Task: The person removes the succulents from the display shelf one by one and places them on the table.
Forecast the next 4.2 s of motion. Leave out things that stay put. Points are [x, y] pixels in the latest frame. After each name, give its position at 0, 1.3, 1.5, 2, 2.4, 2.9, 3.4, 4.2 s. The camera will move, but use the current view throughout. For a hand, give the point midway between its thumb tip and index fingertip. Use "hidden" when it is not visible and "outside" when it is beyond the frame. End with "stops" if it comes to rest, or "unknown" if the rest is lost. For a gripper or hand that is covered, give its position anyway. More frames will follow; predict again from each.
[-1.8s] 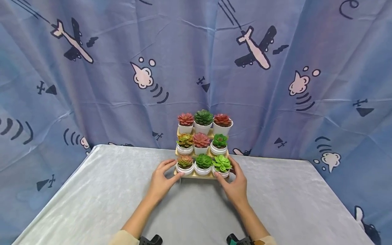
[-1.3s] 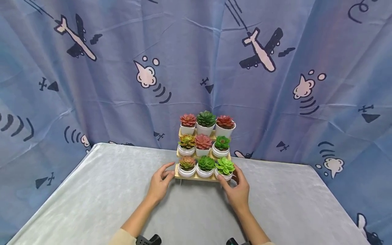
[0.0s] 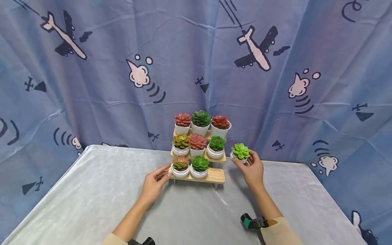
right hand: [245, 154] [249, 158] [254, 152] [254, 141] [244, 143] [226, 151] [220, 154] [210, 161]

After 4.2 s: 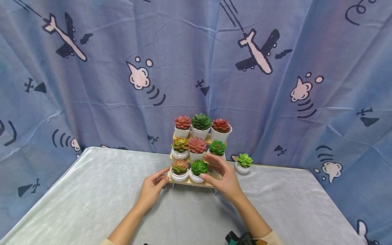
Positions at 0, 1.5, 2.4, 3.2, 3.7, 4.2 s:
dark green succulent in round white pot: [198, 171] [213, 163] [260, 148] [268, 156] [264, 163] [259, 167]
right hand: [210, 165] [215, 163] [264, 146] [271, 153] [267, 159] [262, 164]

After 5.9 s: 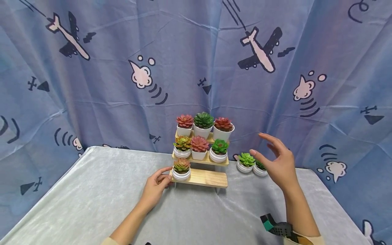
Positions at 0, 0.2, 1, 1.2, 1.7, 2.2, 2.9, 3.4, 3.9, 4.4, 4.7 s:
orange-green succulent in round white pot: [181, 169] [181, 169] [181, 169] [181, 169] [181, 171] [187, 171] [198, 173] [205, 174] [205, 174] [211, 172] [225, 163]
right hand: [260, 143] [257, 143] [209, 162] [195, 166] [181, 169] [188, 171] [201, 174] [208, 174] [208, 175] [216, 173] [231, 165]

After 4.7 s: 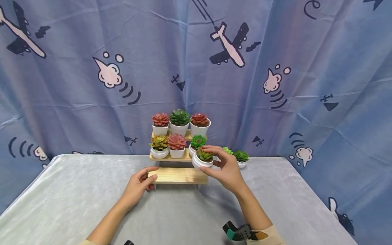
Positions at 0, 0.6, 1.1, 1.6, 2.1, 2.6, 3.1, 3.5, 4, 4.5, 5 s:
orange-green succulent in round white pot: [203, 159] [240, 133] [251, 134] [258, 138] [259, 145] [259, 153] [255, 157] [254, 159] stops
right hand: [208, 159] [245, 133] [256, 132] [262, 136] [263, 142] [263, 150] [259, 154] [257, 157] [258, 157] [256, 144] [244, 134]

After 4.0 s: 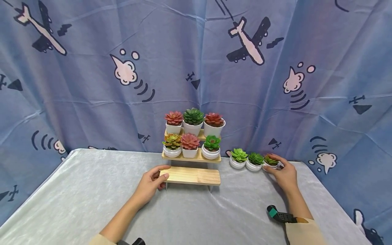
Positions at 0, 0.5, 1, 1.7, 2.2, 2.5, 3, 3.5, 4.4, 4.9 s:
red-centered green succulent in round white pot: [211, 147] [211, 147] [211, 147] [211, 147] [211, 147] [211, 148] [212, 150] [215, 151] [236, 161] [243, 165]
right hand: [274, 160] [273, 147] [261, 136] [224, 145] [212, 148] [212, 149] [214, 150] [216, 152] [237, 160] [246, 164]

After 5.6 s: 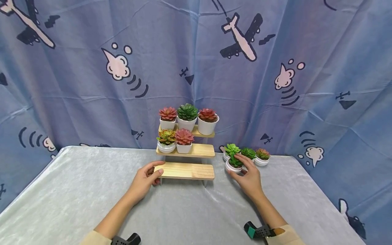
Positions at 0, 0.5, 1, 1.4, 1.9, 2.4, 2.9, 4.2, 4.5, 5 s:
pink succulent in square white pot: [184, 141] [184, 141] [184, 141] [184, 141] [184, 141] [184, 141] [184, 141] [184, 142] [185, 142] [191, 144]
right hand: [237, 163] [237, 165] [238, 164] [237, 162] [235, 157] [223, 143] [204, 138] [185, 141] [186, 142] [193, 143]

